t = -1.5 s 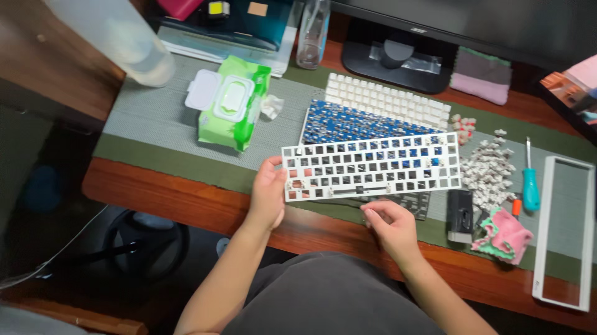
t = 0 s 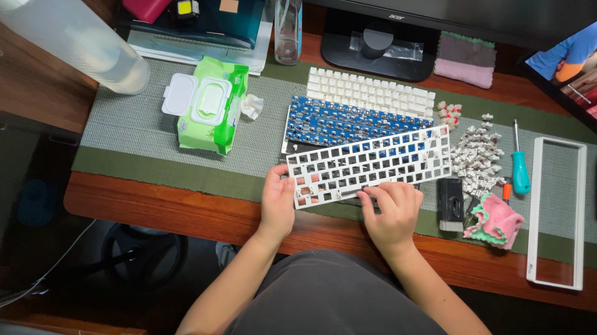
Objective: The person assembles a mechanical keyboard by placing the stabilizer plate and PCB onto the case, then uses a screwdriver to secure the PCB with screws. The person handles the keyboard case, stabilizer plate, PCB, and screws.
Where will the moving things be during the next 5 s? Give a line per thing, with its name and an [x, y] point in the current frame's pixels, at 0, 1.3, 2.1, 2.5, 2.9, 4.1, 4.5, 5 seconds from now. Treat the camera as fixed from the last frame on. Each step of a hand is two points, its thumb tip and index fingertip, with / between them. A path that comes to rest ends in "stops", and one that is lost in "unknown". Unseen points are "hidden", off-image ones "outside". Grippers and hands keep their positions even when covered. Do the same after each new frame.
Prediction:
white keyboard switch plate: [369, 167] [327, 134] [385, 163] [439, 137] [389, 135] [356, 171] [360, 165] [365, 164]
small black foam strip: [354, 193] [346, 217] stops
left hand: [292, 179]/[295, 168] [246, 172]/[247, 159] [339, 213]/[342, 183] [321, 168]/[310, 136] [299, 162]/[293, 131] [272, 170]/[283, 159] [276, 168]/[269, 162] [284, 174]/[274, 165]
right hand: [360, 192]/[366, 190] [355, 221]/[361, 221] [370, 171]/[383, 158] [432, 149]/[453, 122] [410, 145]/[402, 120] [434, 185]/[418, 176] [440, 186]/[424, 175] [444, 186]/[427, 176]

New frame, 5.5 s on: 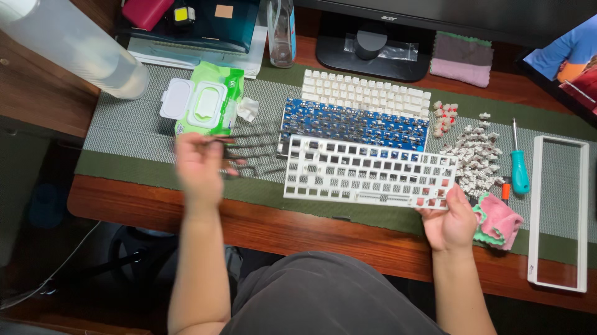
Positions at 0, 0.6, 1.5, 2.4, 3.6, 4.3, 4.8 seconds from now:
white keyboard switch plate: [370, 172] [344, 191] stops
black foam grid sheet: [285, 151] [253, 126] [275, 137] [346, 188] [351, 190] [348, 188] [344, 188]
left hand: [216, 143]/[209, 137] [173, 141]/[157, 136] [202, 141]/[189, 137] [287, 174]/[276, 166] [323, 204]/[314, 175] [278, 181]/[276, 165] [276, 183]/[272, 165]
right hand: [454, 188]/[438, 174] [418, 206]/[404, 196] [403, 207]/[410, 197] [405, 201]/[420, 181] [407, 203]/[424, 181] [413, 200]/[418, 184] [414, 199]/[417, 185]

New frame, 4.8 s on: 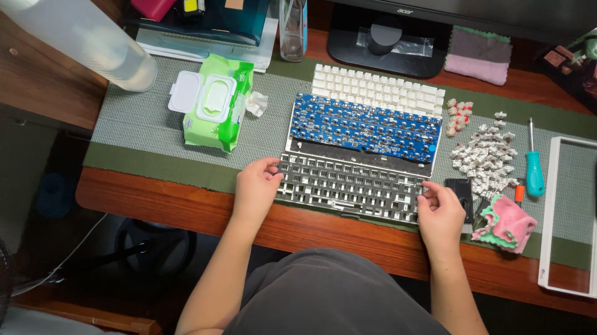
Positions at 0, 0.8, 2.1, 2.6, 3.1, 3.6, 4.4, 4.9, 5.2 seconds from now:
black foam grid sheet: [351, 185] [351, 185] [356, 184] [383, 154] [382, 166] [367, 175] [349, 185] stops
left hand: [281, 178]/[277, 160] [280, 175]/[277, 155] [302, 183]/[302, 161] [334, 199]/[335, 174] [296, 171]/[283, 137] [300, 170]/[297, 142] [286, 170]/[285, 159] [289, 172]/[285, 159] [298, 175]/[291, 155]
right hand: [421, 198]/[424, 183] [424, 197]/[426, 185] [392, 201]/[405, 180] [354, 183]/[348, 174] [414, 190]/[437, 159] [438, 182]/[444, 154] [414, 187]/[418, 175] stops

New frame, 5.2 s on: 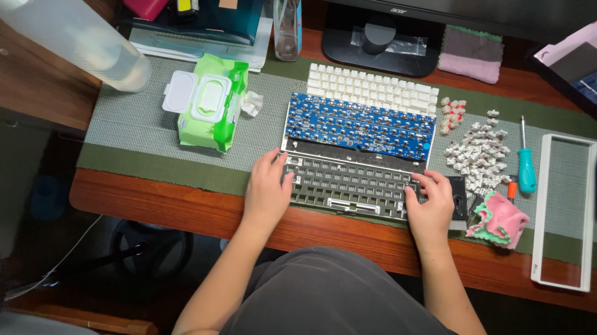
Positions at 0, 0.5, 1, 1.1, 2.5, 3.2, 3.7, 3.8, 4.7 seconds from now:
left hand: [292, 174]/[285, 154] [307, 187]/[294, 161] [327, 207]/[323, 177] [332, 212]/[331, 181] [332, 214]/[328, 213] [341, 216]/[334, 216] [331, 209]/[326, 200] [331, 210]/[327, 201] [332, 209]/[331, 202]
right hand: [408, 189]/[414, 176] [414, 188]/[415, 179] [392, 195]/[395, 183] [368, 213]/[369, 192] [358, 215]/[360, 211] [354, 218]/[356, 212] [352, 204]/[354, 200] [351, 204]/[352, 201] [356, 203]/[349, 199]

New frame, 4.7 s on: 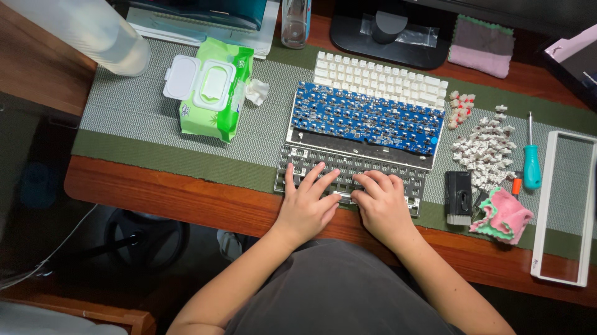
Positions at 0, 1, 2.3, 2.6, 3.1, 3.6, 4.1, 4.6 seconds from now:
left hand: [336, 205]/[336, 198] [337, 205]/[340, 197] [343, 204]/[339, 201] [340, 204]/[339, 191] [318, 198]/[302, 161] [317, 191]/[301, 154] [316, 191]/[300, 153] [276, 166]/[275, 151]
right hand: [361, 200]/[354, 195] [354, 200]/[357, 197] [364, 208]/[371, 203] [365, 208]/[372, 203] [403, 199]/[415, 180] [404, 200]/[414, 182] [406, 199]/[415, 180] [423, 194]/[426, 183]

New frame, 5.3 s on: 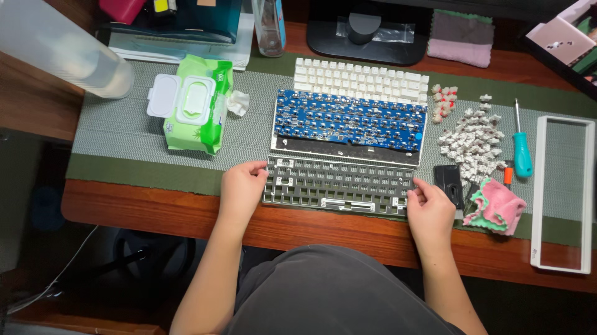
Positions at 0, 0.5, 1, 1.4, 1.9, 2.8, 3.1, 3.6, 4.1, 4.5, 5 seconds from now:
blue keyboard circuit board: [350, 120] [350, 120] [350, 120] [347, 120] [348, 117] [354, 134] [348, 183] [340, 189] stops
left hand: [265, 169]/[264, 160] [265, 170]/[264, 159] [260, 155]/[262, 139] [275, 124]/[268, 99] [279, 123]/[274, 99] [272, 142]/[266, 112] [268, 182]/[271, 162] [270, 188]/[267, 166] [274, 184]/[269, 161] stops
right hand: [410, 192]/[415, 178] [409, 191]/[414, 178] [424, 176]/[429, 161] [417, 142]/[424, 118] [414, 137]/[419, 116] [428, 157]/[449, 131] [423, 196]/[433, 174] [400, 205]/[413, 185] [395, 206]/[408, 185] stops

